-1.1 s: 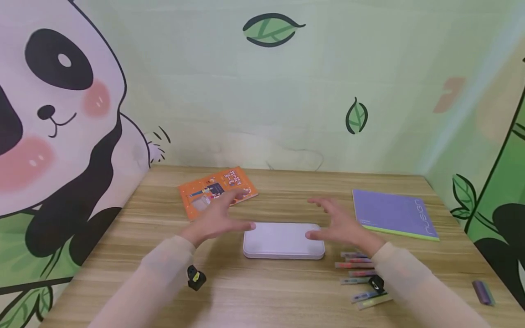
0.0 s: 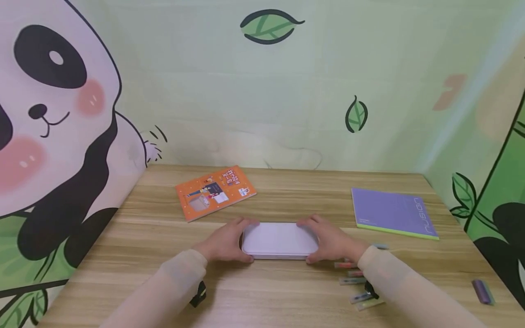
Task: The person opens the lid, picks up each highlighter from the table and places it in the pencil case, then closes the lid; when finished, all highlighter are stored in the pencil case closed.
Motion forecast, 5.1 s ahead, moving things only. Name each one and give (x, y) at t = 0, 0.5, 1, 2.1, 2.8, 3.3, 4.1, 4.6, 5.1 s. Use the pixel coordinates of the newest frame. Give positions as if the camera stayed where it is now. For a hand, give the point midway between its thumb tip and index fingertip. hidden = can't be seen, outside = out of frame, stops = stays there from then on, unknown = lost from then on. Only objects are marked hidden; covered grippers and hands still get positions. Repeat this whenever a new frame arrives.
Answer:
green highlighter: (381, 247) (381, 247) (381, 247) (381, 247) (381, 247) (381, 247) (358, 242) (350, 238) (325, 229)
left hand: (255, 235) (255, 234) (252, 232) (248, 224) stops
right hand: (296, 236) (296, 236) (297, 230) (308, 199) (315, 210) (332, 227) (347, 238) (339, 233) (318, 226)

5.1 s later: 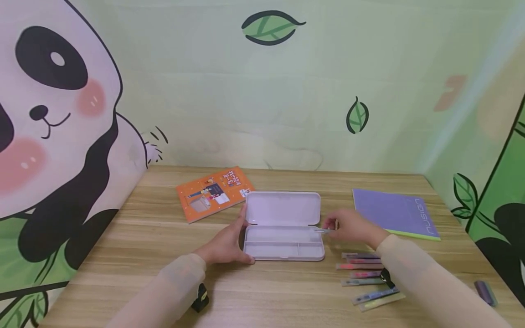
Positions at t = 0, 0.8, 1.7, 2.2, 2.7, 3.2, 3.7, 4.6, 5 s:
green highlighter: (327, 231) (280, 232) stops
purple highlighter: (363, 255) (363, 255) (363, 255) (363, 255) (363, 255) (363, 255) (358, 250) (333, 234) (311, 228)
right hand: (320, 227) (279, 226) (286, 227) (309, 228) (331, 233) (343, 243) (345, 245) (320, 231) (304, 224)

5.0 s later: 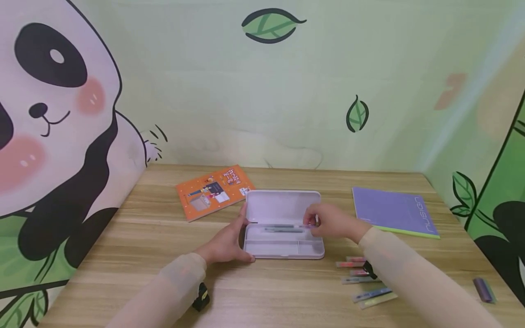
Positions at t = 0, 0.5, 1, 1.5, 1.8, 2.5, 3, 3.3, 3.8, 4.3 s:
purple highlighter: (311, 226) (282, 228) (275, 233) (282, 233) stops
pink highlighter: (357, 259) (357, 259) (357, 259) (357, 259) (357, 259) (357, 259) (357, 259) (364, 257) (362, 255) (354, 245)
right hand: (304, 223) (282, 225) (271, 223) (286, 224) (301, 224) (337, 234) (347, 247) (348, 249) (348, 248) (338, 239)

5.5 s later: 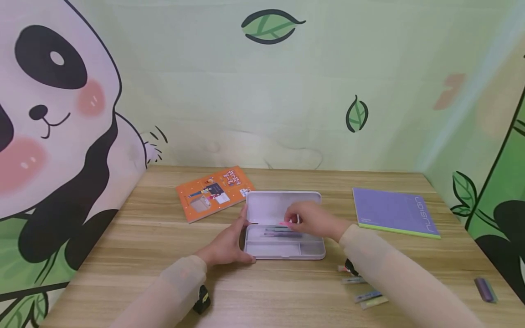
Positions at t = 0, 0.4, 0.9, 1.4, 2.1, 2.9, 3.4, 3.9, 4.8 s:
pink highlighter: (291, 225) (279, 229) (283, 237) stops
orange highlighter: (343, 269) (343, 269) (343, 269) (343, 269) (343, 269) (343, 269) (361, 269) (358, 266) (341, 234)
right hand: (284, 221) (271, 224) (276, 220) (291, 218) (322, 223) (345, 251) (345, 256) (344, 260) (328, 230)

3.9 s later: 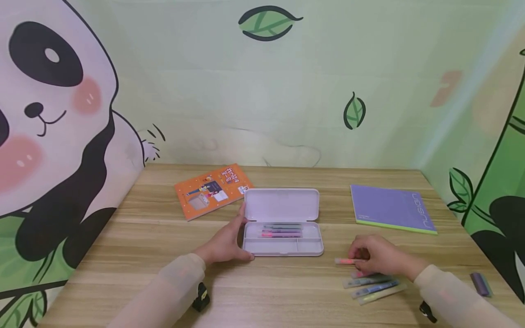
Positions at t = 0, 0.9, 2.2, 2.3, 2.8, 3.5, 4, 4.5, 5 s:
orange highlighter: (354, 261) (338, 230) (275, 235) (275, 236) (279, 236) stops
magenta highlighter: (361, 273) (361, 273) (361, 273) (361, 273) (361, 273) (361, 273) (361, 273) (367, 271) (368, 264)
right hand: (342, 257) (326, 227) (270, 226) (271, 225) (287, 222) (321, 232) (340, 251) (349, 261) (351, 259)

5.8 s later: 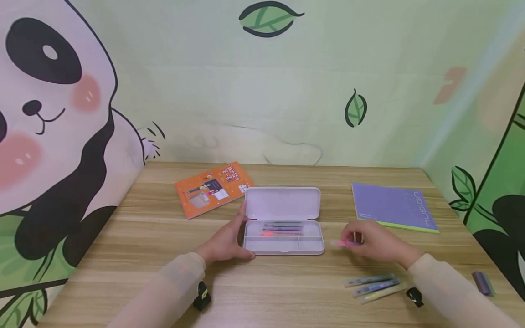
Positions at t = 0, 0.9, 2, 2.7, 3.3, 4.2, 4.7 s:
magenta highlighter: (351, 244) (292, 223) (280, 230) stops
gray-blue highlighter: (369, 281) (369, 281) (369, 281) (369, 281) (369, 281) (369, 274) (349, 253)
right hand: (334, 238) (286, 219) (281, 219) (316, 226) (342, 252) (346, 264) (333, 245)

